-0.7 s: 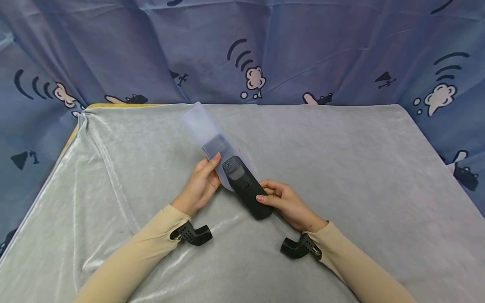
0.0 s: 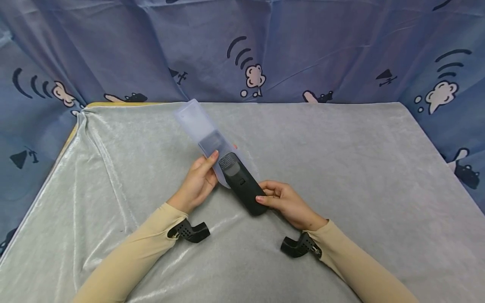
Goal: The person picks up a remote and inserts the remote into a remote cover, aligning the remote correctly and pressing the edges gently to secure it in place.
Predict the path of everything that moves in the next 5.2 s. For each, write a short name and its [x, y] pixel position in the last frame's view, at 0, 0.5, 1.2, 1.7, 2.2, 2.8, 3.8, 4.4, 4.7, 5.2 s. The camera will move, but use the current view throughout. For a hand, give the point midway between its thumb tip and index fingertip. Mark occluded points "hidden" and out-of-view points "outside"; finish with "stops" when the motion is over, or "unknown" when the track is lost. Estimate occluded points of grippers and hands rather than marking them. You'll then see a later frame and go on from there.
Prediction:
translucent silicone remote cover: [212, 144] [214, 145] [216, 147] [216, 147] [217, 148] [217, 148] stops
left hand: [230, 149] [233, 151] [234, 152] [236, 153] [237, 154] stops

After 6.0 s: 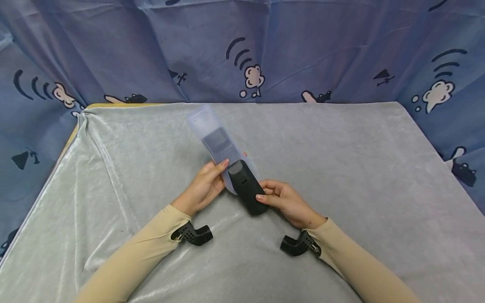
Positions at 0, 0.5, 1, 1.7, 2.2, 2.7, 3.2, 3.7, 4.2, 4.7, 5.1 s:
left hand: [241, 157] [242, 158] [237, 155] [233, 152] [236, 153] [238, 155] [240, 157] [241, 158] [243, 159] stops

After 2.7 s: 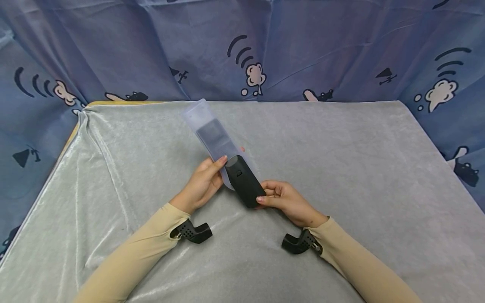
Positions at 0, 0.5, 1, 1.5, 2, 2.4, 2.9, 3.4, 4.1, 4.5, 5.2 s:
left hand: [239, 154] [241, 156] [242, 156] [245, 158] [246, 159] [247, 160] [248, 160] [248, 161] [241, 161] stops

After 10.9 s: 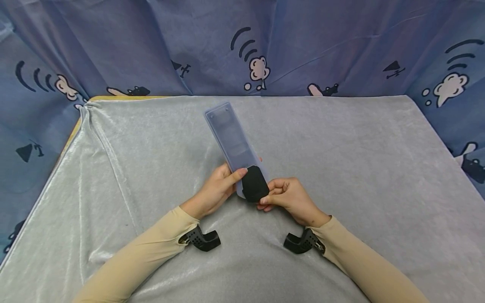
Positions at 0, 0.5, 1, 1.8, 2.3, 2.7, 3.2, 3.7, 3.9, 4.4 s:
right hand: [268, 198] [268, 198] [269, 196] [274, 187] [273, 189] [273, 188] [270, 191] [270, 194] stops

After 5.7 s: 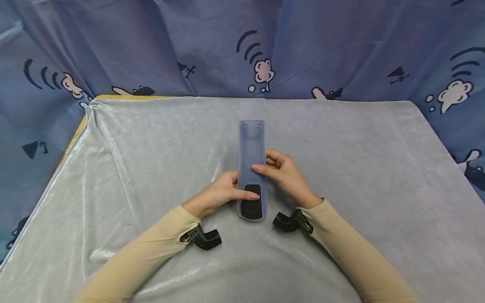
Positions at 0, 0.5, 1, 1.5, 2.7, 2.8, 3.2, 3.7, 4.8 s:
black remote control: [252, 170] [267, 158] [277, 151] [281, 150] [273, 154] [274, 153] [276, 152] [275, 151] [277, 146]
translucent silicone remote cover: [252, 170] [267, 158] [277, 151] [281, 150] [273, 154] [274, 154] [276, 153] [275, 152] [277, 146]
right hand: [261, 160] [276, 149] [288, 141] [292, 140] [283, 144] [283, 143] stops

